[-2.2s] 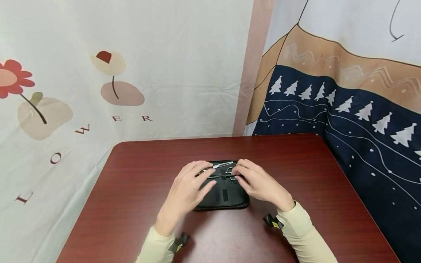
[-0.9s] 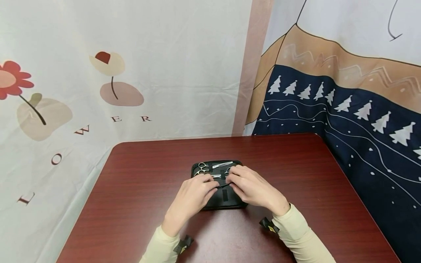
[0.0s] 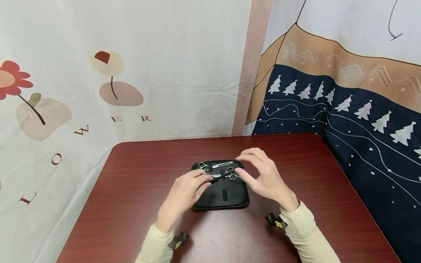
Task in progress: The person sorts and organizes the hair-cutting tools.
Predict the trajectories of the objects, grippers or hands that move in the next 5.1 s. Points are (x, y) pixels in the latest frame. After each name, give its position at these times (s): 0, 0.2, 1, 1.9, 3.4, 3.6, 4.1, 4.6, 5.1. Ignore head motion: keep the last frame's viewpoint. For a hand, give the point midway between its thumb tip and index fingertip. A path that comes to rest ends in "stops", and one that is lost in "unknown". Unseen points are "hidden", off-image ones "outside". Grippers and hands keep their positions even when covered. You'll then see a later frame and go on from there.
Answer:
black tail comb: (214, 180) (215, 172) (204, 174) (199, 187) (212, 197) (212, 197) (214, 194) (219, 174) (221, 163)
left hand: (205, 182) (202, 179) (199, 177) (201, 177) (213, 185) (213, 184) (215, 182) (195, 167) (199, 169)
right hand: (231, 166) (235, 161) (233, 163) (222, 172) (222, 173) (223, 172) (227, 168) (239, 156) (244, 152)

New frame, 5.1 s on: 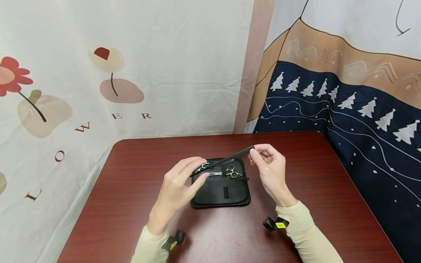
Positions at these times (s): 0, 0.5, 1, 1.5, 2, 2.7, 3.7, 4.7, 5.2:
black tail comb: (222, 161) (221, 161) (220, 162) (220, 163) (216, 165) (205, 178) (199, 187) (195, 193) (195, 195)
left hand: (200, 168) (204, 168) (201, 169) (200, 170) (195, 172) (181, 182) (178, 190) (178, 196) (179, 198)
right hand: (245, 151) (242, 152) (240, 154) (239, 155) (239, 155) (242, 175) (240, 193) stops

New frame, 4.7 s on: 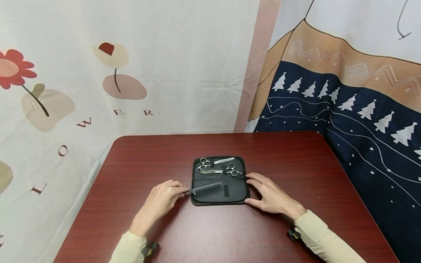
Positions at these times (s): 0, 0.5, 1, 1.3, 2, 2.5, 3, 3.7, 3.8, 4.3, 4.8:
black tail comb: (196, 191) (196, 193) (198, 194) (198, 194) (201, 192) (206, 191) (213, 191) (220, 190) stops
left hand: (179, 193) (180, 195) (182, 198) (184, 198) (186, 194) (191, 192) (200, 191) (207, 190) (207, 190) (208, 191) (208, 181)

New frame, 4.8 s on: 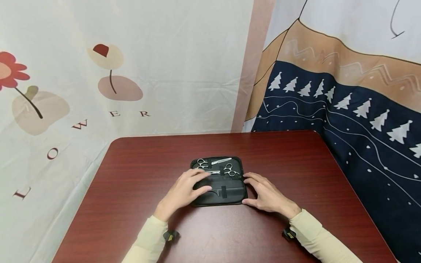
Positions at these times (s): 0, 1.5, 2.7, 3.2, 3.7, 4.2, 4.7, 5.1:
black zippered tool case: (218, 181) (218, 181) (217, 181) (218, 181) (217, 184) (217, 189) stops
left hand: (205, 182) (187, 161) (187, 159) (186, 161) (185, 168) (184, 179) (184, 189) (184, 194)

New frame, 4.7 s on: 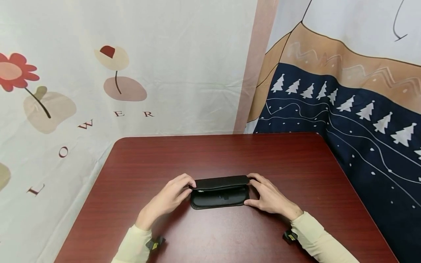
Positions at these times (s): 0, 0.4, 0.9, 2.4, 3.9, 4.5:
left hand: (187, 189) (187, 194) (187, 200) (201, 196) (200, 195) unknown
right hand: (240, 194) (240, 193) (240, 194) (240, 195) (240, 194) (248, 185)

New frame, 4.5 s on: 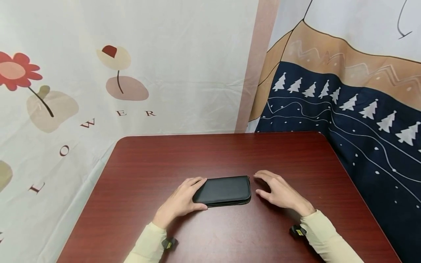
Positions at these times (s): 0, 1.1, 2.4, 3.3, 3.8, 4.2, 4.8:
right hand: (250, 184) (242, 179) (249, 185) (247, 202) (244, 208) (240, 211) (231, 214)

